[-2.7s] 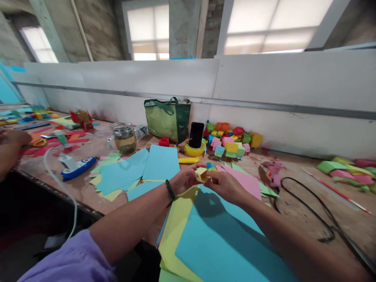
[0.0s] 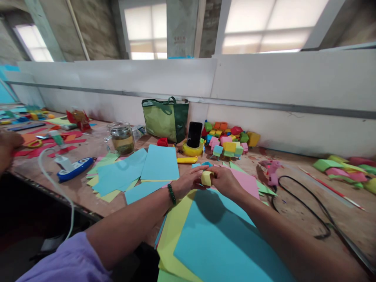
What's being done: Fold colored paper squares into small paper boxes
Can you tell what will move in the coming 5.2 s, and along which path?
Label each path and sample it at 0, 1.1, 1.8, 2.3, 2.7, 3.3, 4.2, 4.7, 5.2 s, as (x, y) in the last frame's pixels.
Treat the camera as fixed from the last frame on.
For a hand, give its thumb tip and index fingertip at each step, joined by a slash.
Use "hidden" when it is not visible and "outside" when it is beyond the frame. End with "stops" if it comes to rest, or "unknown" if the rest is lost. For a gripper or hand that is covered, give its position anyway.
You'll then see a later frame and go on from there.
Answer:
small yellow paper box: (206, 179) (202, 172) (199, 176) (195, 175) stops
pink paper square: (246, 183) (246, 183) (238, 182) (241, 168) (234, 208) (221, 233) (229, 243) (211, 224) (215, 228)
left hand: (206, 171)/(209, 167) (203, 167)/(206, 166) (199, 183)/(199, 175) (203, 173)/(201, 163) (222, 194)/(214, 197) (208, 213)/(202, 208) (197, 232)/(187, 241) (203, 249)/(208, 244) (185, 246)/(190, 233)
right hand: (211, 178)/(205, 179) (202, 177)/(201, 177) (237, 181)/(242, 182) (252, 176)/(257, 181) (242, 206)/(247, 212) (240, 232)/(235, 232) (237, 244)/(237, 211) (214, 238)/(221, 242) (263, 266)/(268, 264)

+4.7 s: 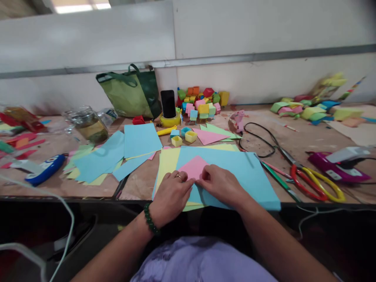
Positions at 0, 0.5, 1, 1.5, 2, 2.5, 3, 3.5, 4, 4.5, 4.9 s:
pink paper square: (194, 168) (199, 172) (195, 168) (198, 170) (204, 180) (198, 186) (192, 180) (196, 177) (191, 182) (196, 191) (199, 201)
left hand: (192, 187)/(196, 184) (178, 190)/(181, 182) (192, 185)/(185, 163) (183, 182)/(193, 179) (180, 190)/(187, 190) (184, 200)/(194, 198) (179, 196)/(187, 192) (179, 193)/(184, 196) (174, 191)/(170, 199) (191, 179)/(190, 170) (194, 176)/(195, 185)
right hand: (199, 179)/(205, 180) (234, 183)/(238, 182) (202, 181)/(209, 162) (213, 172)/(207, 174) (217, 193)/(209, 186) (226, 194)/(213, 193) (225, 188)/(215, 179) (216, 188)/(211, 192) (196, 176)/(204, 170) (195, 187)/(207, 186) (196, 187)/(210, 195)

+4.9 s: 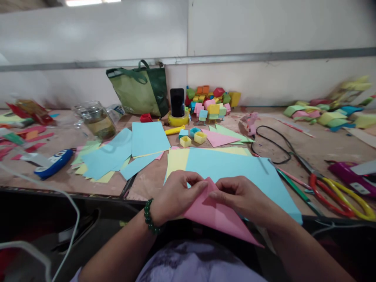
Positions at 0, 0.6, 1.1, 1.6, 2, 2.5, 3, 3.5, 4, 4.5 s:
pink paper square: (214, 210) (213, 209) (217, 187) (211, 198) (212, 190) (213, 187) (204, 179) (206, 180) (210, 185) (213, 187)
left hand: (207, 182)/(207, 191) (205, 180)/(207, 185) (201, 184)/(208, 178) (206, 177)/(209, 181) (202, 174)/(205, 170) (195, 193)/(205, 198) (195, 197)/(209, 200) (196, 202)/(208, 204) stops
right hand: (209, 193)/(224, 203) (209, 188)/(222, 199) (206, 176)/(220, 179) (206, 184)/(214, 192) (207, 174)/(212, 181) (207, 172)/(213, 176) (217, 198)/(207, 201) (217, 208)/(215, 208) (242, 212)/(232, 209) (262, 201)/(244, 197)

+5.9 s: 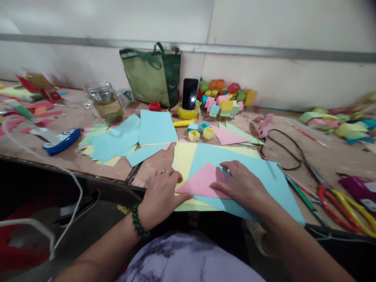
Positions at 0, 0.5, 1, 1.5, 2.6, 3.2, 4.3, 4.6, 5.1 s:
pink paper square: (204, 183) (214, 183) (226, 186) (231, 200) (230, 200) (230, 199) (214, 184) (212, 184) (211, 183)
left hand: (190, 193)/(181, 186) (192, 185)/(193, 175) (194, 178)/(189, 186) (194, 181)/(186, 192) (192, 180)/(182, 191) (192, 178)/(181, 191) (179, 175)/(181, 179) (174, 184)/(182, 179) (184, 196)/(180, 180)
right hand: (215, 181)/(221, 166) (218, 172)/(220, 169) (236, 170)/(236, 178) (235, 172)/(232, 179) (234, 168)/(231, 180) (232, 166)/(234, 180) (216, 166)/(217, 173) stops

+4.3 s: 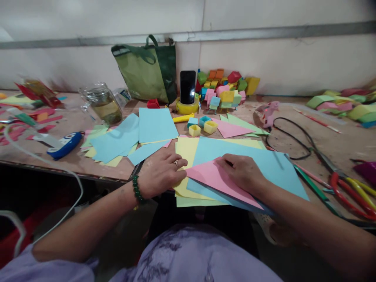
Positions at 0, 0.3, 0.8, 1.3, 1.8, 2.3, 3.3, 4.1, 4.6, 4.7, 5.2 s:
pink paper square: (217, 179) (215, 179) (214, 178) (216, 178) (216, 178) (203, 168) (217, 177) (219, 180) (217, 179) (217, 177) (218, 161)
left hand: (181, 172)/(183, 175) (176, 181)/(184, 175) (187, 192)/(183, 176) (199, 218)/(191, 177) (194, 221)/(194, 178) (195, 220)/(192, 180) (189, 213)/(193, 178) (192, 214)/(195, 179) (193, 198)/(192, 177) (195, 199)/(191, 176) (203, 191)/(192, 167)
right hand: (218, 160)/(220, 167) (218, 160)/(220, 167) (218, 160)/(220, 168) (219, 160)/(219, 167) (218, 160)/(216, 155) (203, 185)/(199, 184) (249, 208)/(235, 208) (280, 220)/(264, 211) (249, 202)/(242, 203) (251, 196)/(244, 198) (209, 177)/(197, 169)

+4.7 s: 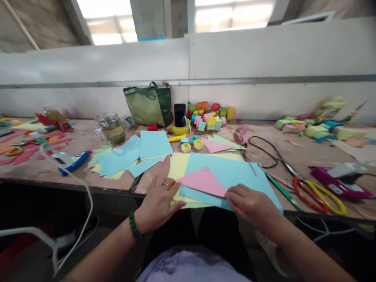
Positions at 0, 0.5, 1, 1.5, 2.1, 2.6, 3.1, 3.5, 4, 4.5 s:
pink paper square: (203, 182) (203, 169) (201, 170) (204, 171) (200, 170) (200, 171) (203, 171) (203, 171) (196, 171) (205, 171)
left hand: (186, 200)/(183, 182) (192, 193)/(184, 175) (192, 193)/(183, 176) (200, 192)/(185, 176) (190, 193)/(179, 175) (189, 193)/(178, 176) (206, 201)/(194, 176) (197, 196)/(188, 177) (199, 197)/(188, 177) (196, 185)/(183, 179)
right hand: (230, 195)/(226, 198) (198, 183)/(188, 177) (234, 186)/(219, 183) (240, 190)/(226, 184) (217, 183)/(206, 178) (227, 186)/(212, 182) (240, 192)/(226, 185) (235, 185)/(228, 180) (203, 171)/(199, 166) (232, 176)/(227, 177)

